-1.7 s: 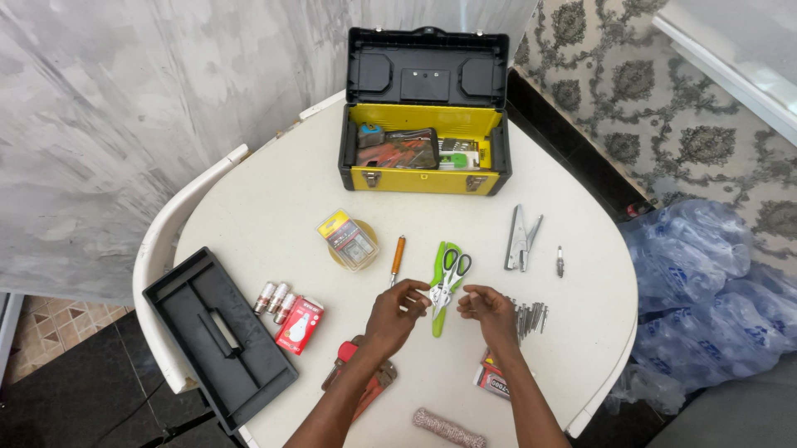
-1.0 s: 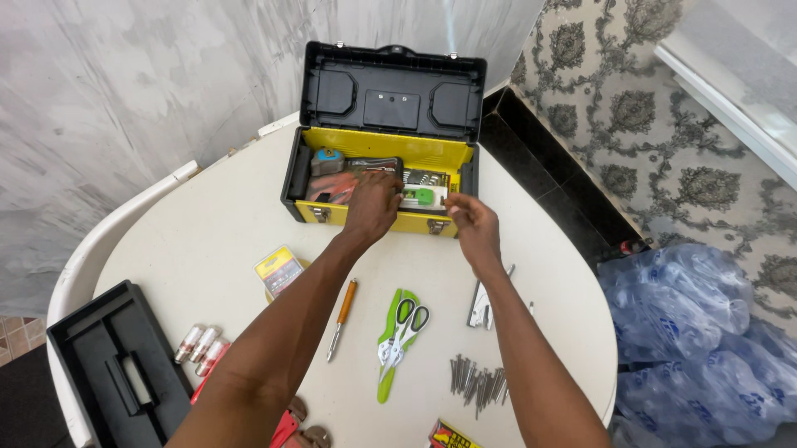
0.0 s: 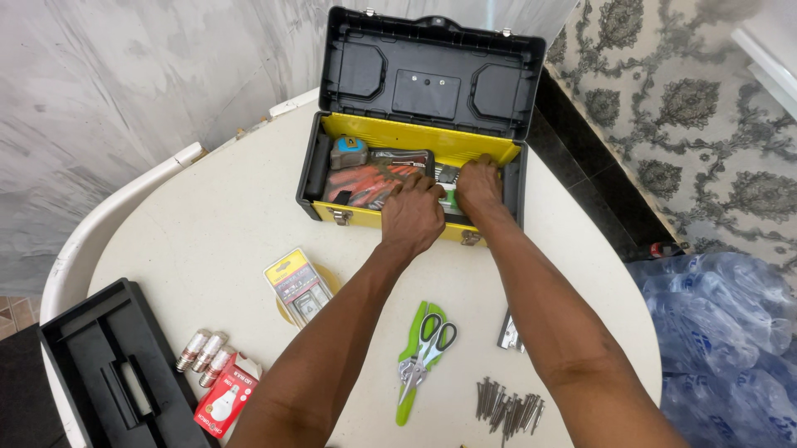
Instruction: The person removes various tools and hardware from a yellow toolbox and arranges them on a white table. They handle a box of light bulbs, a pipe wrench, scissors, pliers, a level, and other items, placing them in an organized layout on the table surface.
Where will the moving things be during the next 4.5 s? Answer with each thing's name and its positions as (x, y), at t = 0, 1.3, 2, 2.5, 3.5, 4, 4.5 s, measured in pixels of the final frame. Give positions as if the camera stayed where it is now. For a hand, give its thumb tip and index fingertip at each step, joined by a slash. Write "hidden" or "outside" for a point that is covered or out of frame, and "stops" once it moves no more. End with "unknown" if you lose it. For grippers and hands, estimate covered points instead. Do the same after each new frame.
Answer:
metal nail: hidden (502, 271) outside outside (530, 415) (533, 421) (533, 421)
left hand: (436, 204)/(441, 197) (411, 317)/(425, 303) outside outside outside outside (409, 262)/(413, 243)
right hand: (466, 184)/(473, 169) (495, 270)/(496, 263) outside outside (538, 418)/(537, 405) (556, 398)/(562, 386) (499, 232)/(499, 211)

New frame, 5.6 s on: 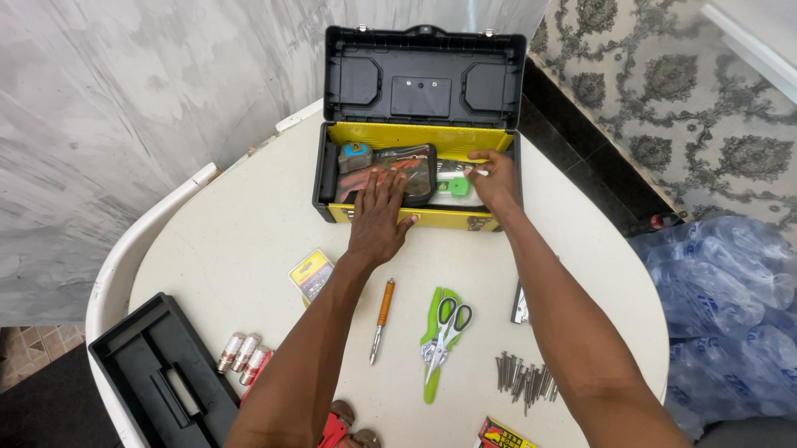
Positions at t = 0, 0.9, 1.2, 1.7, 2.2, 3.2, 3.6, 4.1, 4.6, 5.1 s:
green spirit level: (452, 187) (461, 193) (464, 190) (466, 192) (469, 190) (370, 296) (330, 369) outside outside outside
clear plastic blister pack: (456, 188) (469, 195) (471, 192) (474, 194) (476, 193) (369, 293) (331, 372) outside outside outside
white and red backing card: (472, 187) (486, 197) (488, 194) (495, 197) (496, 196) (429, 402) outside outside outside outside
left hand: (416, 216)/(402, 177) (417, 214)/(403, 177) (417, 215)/(404, 178) (416, 214)/(403, 178) (417, 219)/(402, 179) (374, 307)/(392, 283) (324, 362)/(336, 330) outside outside outside
right hand: (466, 173)/(470, 155) (515, 199)/(512, 195) (525, 194)/(514, 198) (544, 195)/(531, 198) (532, 204)/(528, 201) outside outside outside outside outside

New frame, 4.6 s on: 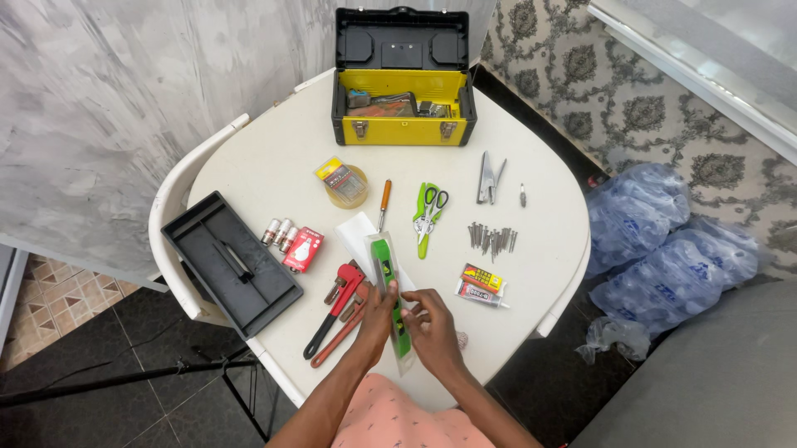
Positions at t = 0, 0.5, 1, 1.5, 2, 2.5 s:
green spirit level: (391, 296) (382, 304) (396, 315) (449, 308) (455, 273) (369, 234)
clear plastic blister pack: (391, 301) (380, 308) (392, 319) (418, 309) (370, 308) (290, 294)
white and red backing card: (371, 255) (360, 264) (373, 273) (408, 267) (364, 274) (279, 261)
left hand: (393, 280)/(398, 280) (390, 294)/(374, 282) (403, 303)/(386, 290) (425, 293)/(421, 283) (371, 293)/(370, 280) (286, 273)/(283, 262)
right hand: (405, 313)/(405, 298) (390, 320)/(385, 310) (402, 325)/(396, 326) (443, 315)/(441, 308) (461, 274)/(450, 270) (377, 234)/(366, 231)

